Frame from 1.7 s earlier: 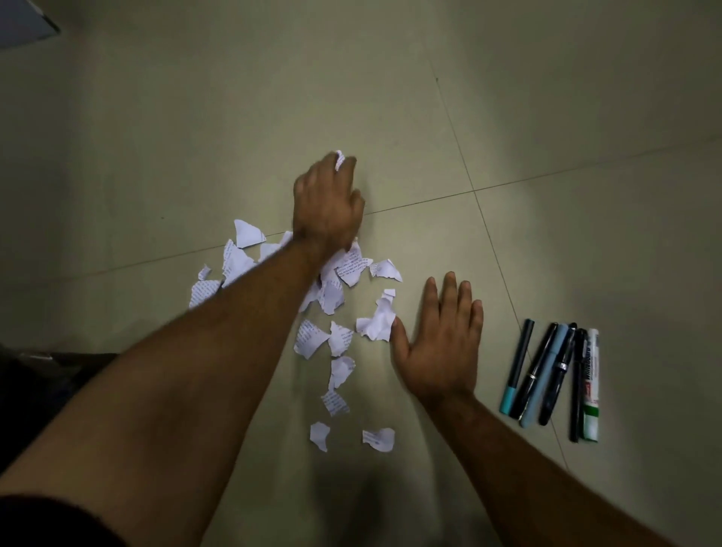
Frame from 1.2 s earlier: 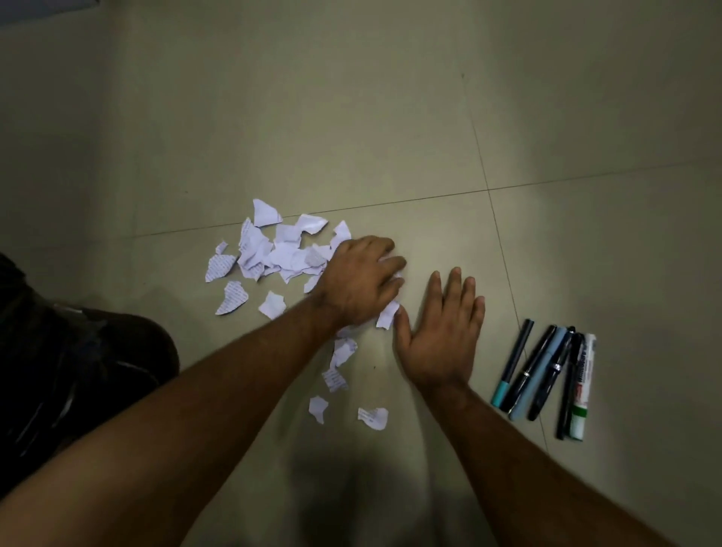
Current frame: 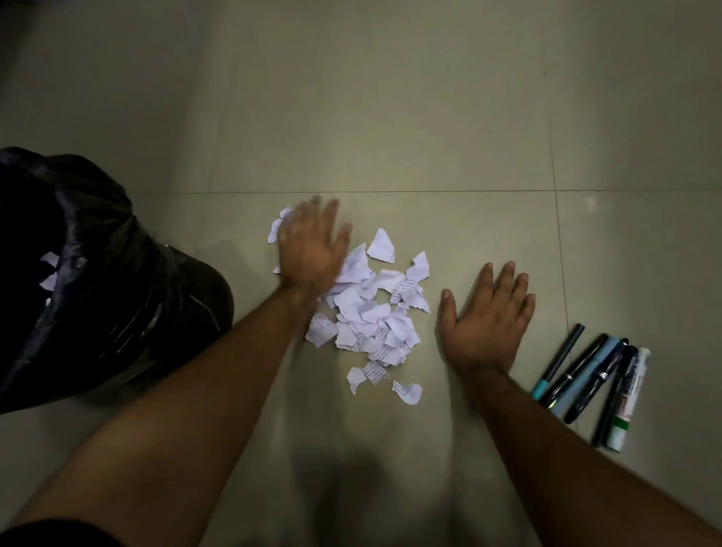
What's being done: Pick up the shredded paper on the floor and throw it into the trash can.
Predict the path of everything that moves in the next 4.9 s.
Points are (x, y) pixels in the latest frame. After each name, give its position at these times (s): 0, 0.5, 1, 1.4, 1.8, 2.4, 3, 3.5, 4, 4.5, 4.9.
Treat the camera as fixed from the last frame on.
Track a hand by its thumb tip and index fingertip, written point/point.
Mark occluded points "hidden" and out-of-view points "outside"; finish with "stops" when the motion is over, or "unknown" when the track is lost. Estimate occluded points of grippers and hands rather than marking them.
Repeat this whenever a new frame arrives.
torn white paper scraps: (367, 307) (382, 321) (377, 325) (383, 341) (385, 348) (267, 292) outside outside outside (366, 328) (387, 332)
left hand: (342, 229)/(331, 207) (405, 259)/(398, 236) (356, 344)/(339, 285) (353, 345)/(362, 326) (345, 352)/(356, 343) (232, 292)/(225, 301) outside outside (335, 325)/(337, 302) (367, 338)/(362, 322) (385, 328)/(379, 264)
right hand: (455, 292)/(497, 271) (456, 294)/(490, 273) (411, 336)/(432, 277) (410, 344)/(408, 326) (414, 349)/(409, 343) (283, 269)/(282, 281) outside outside (360, 282)/(368, 257) (385, 310)/(380, 289) (391, 328)/(400, 300)

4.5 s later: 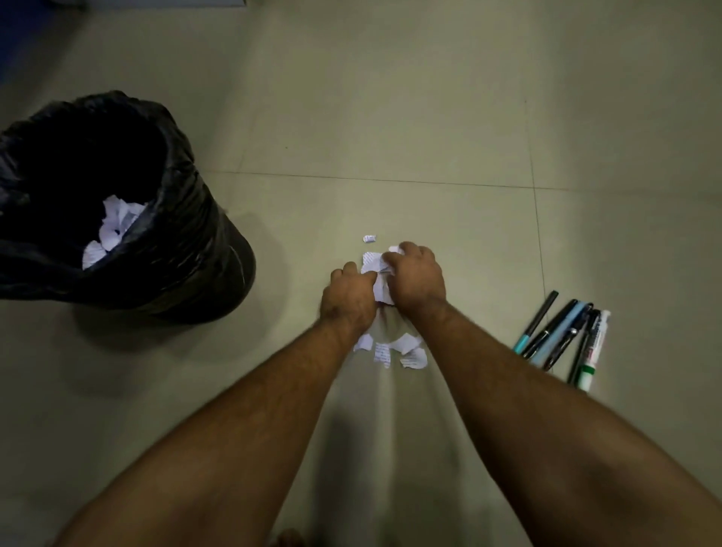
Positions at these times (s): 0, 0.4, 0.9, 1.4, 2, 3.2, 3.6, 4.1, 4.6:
torn white paper scraps: (380, 276) (397, 282) (391, 294) (387, 302) (335, 208) (387, 342) (387, 342) (397, 336) (408, 318)
left hand: (377, 295)/(371, 284) (391, 290)/(388, 236) (375, 310)/(385, 283) (357, 306)/(356, 303) (327, 210)/(317, 218) (139, 122)/(135, 114) (357, 312)/(350, 279) (380, 339)/(374, 327) (395, 315)/(406, 271)
right hand: (392, 273)/(388, 258) (399, 284)/(406, 265) (388, 307)/(400, 282) (400, 306)/(401, 305) (336, 219)/(342, 222) (159, 107)/(141, 88) (381, 296)/(379, 272) (393, 358)/(414, 340) (413, 329)/(424, 314)

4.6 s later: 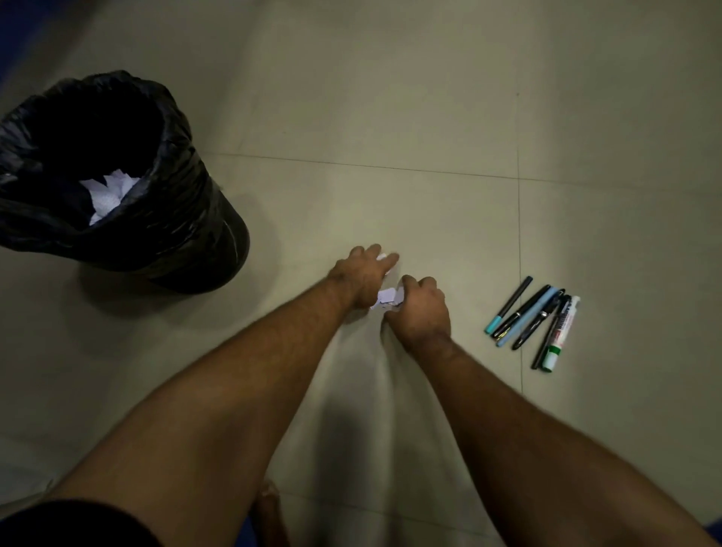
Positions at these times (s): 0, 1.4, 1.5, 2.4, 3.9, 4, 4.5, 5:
torn white paper scraps: (388, 297) (360, 299) (355, 284) (110, 200) (110, 200) (110, 200) (277, 210) (141, 193)
left hand: (376, 293)/(389, 253) (350, 285)/(352, 283) (345, 270)/(345, 270) (39, 132)/(45, 113) (341, 300)/(342, 301) (335, 299)/(339, 302) (247, 215)/(248, 222) (51, 188)/(62, 185)
right hand: (391, 306)/(403, 294) (375, 287)/(374, 288) (362, 274)/(362, 276) (71, 144)/(81, 131) (358, 284)/(354, 283) (362, 285)/(357, 284) (268, 201)/(269, 206) (100, 164)/(107, 170)

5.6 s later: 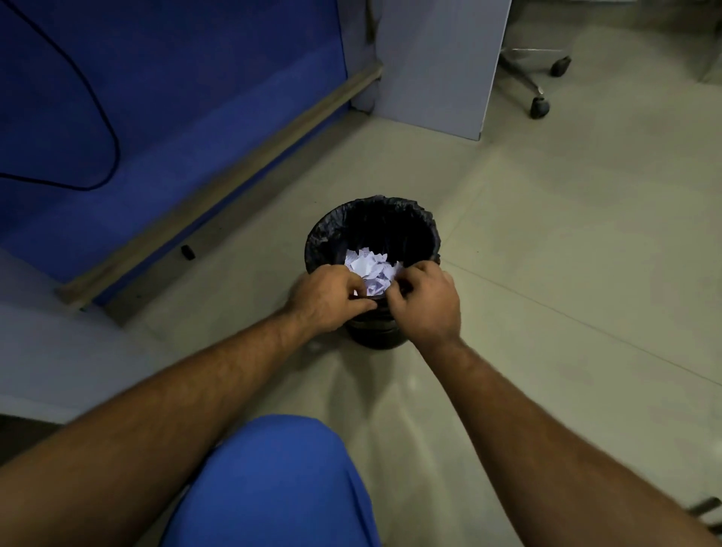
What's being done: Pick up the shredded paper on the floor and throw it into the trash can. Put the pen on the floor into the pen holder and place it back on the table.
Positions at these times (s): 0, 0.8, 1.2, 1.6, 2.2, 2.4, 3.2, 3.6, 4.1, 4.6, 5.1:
trash can with black liner: (373, 268) (315, 217) (303, 200) (313, 180) (313, 180) (313, 180) (313, 180) (313, 180) (313, 180) hidden hidden
black pen with teal cap: hidden hidden hidden hidden hidden hidden hidden hidden hidden (719, 520) outside
left hand: (378, 304)/(361, 303) (299, 229)/(301, 222) (309, 189)/(308, 195) outside outside outside outside outside outside (704, 528)/(679, 506) outside
right hand: (395, 283)/(399, 288) (323, 234)/(317, 222) (320, 190)/(317, 175) outside outside outside outside unknown

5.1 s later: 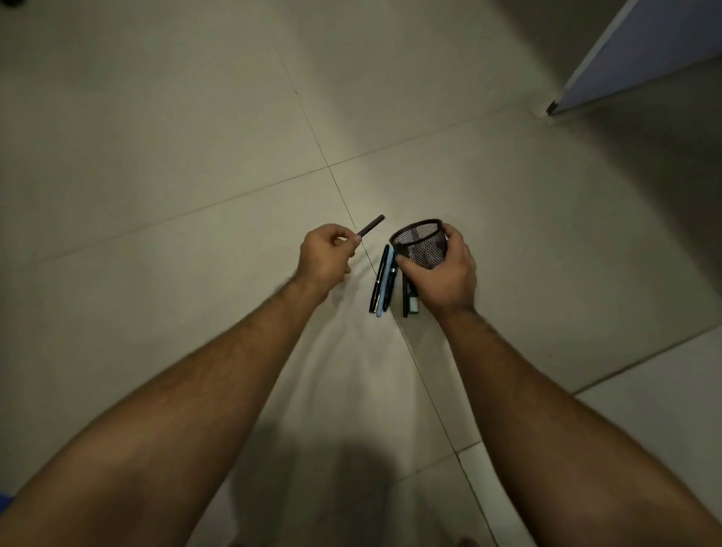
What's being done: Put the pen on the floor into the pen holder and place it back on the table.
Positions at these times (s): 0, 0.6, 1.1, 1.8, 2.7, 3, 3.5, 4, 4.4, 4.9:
black mesh pen holder: (420, 254) (459, 271) (479, 283) (467, 270) (470, 278) (468, 274) (454, 267) (445, 260) (434, 254) (437, 260)
black pen with teal cap: (361, 233) (442, 256) (468, 266) (456, 259) (470, 263) (464, 257) (460, 246) (448, 241) (425, 233) (447, 236)
white marker with green cap: (413, 300) (413, 300) (438, 262) (459, 251) (476, 255) (472, 248) (467, 241) (452, 239) (425, 234) (449, 238)
slim black pen: (405, 298) (405, 298) (405, 298) (405, 298) (427, 227) (455, 253) (447, 246) (437, 242) (412, 234) (429, 240)
black pen with silver trim: (390, 282) hidden hidden hidden hidden hidden (405, 262) (382, 234) (409, 235) (422, 241)
left hand: (357, 238)/(355, 242) (405, 258)/(403, 251) (428, 274)/(414, 273) (424, 248)/(420, 236) (437, 243)/(438, 245) (449, 254)/(441, 245) (396, 280)/(386, 274) (394, 248)/(388, 255) (421, 247)/(416, 242) (381, 290)/(374, 287)
right hand: (398, 255)/(438, 226) (438, 277)/(478, 249) (456, 285)/(502, 266) (447, 279)/(490, 253) (451, 282)/(496, 262) (446, 279)/(490, 258) (434, 271)/(477, 252) (424, 264)/(468, 244) (409, 262)/(451, 238) (414, 265)/(454, 243)

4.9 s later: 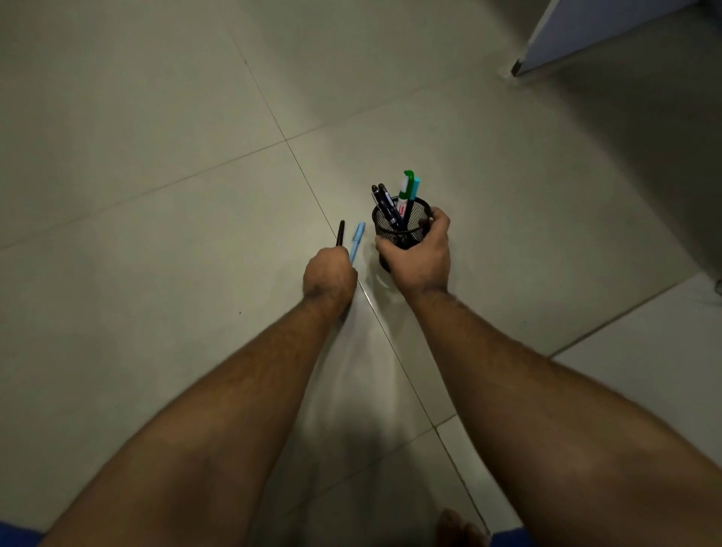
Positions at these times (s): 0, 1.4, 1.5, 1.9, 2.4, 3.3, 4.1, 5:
black mesh pen holder: (403, 230) (379, 231) (381, 232) (379, 229) (351, 226) hidden hidden hidden
black pen with teal cap: (411, 203) (385, 205) (388, 206) (387, 201) (350, 200) hidden hidden hidden
white marker with green cap: (404, 196) (379, 195) (381, 196) (381, 191) (343, 189) hidden hidden hidden
slim black pen: (390, 206) (363, 207) (364, 209) (363, 205) outside hidden hidden hidden
black pen with silver trim: (384, 209) (357, 209) (359, 211) (359, 208) (198, 41) hidden hidden hidden
light blue pen: (357, 245) (373, 212) (375, 214) (372, 206) (337, 207) hidden hidden hidden
black pen with gold band: (340, 236) (340, 253) (339, 261) (309, 206) (324, 204) hidden hidden hidden
left hand: (348, 267)/(342, 264) (334, 282)/(324, 275) (326, 278)/(319, 272) (288, 203)/(288, 198) (324, 199)/(317, 195) unknown
right hand: (377, 236)/(419, 210) (357, 238)/(398, 210) (359, 240)/(401, 212) (355, 233)/(400, 209) (321, 240)/(365, 206) unknown

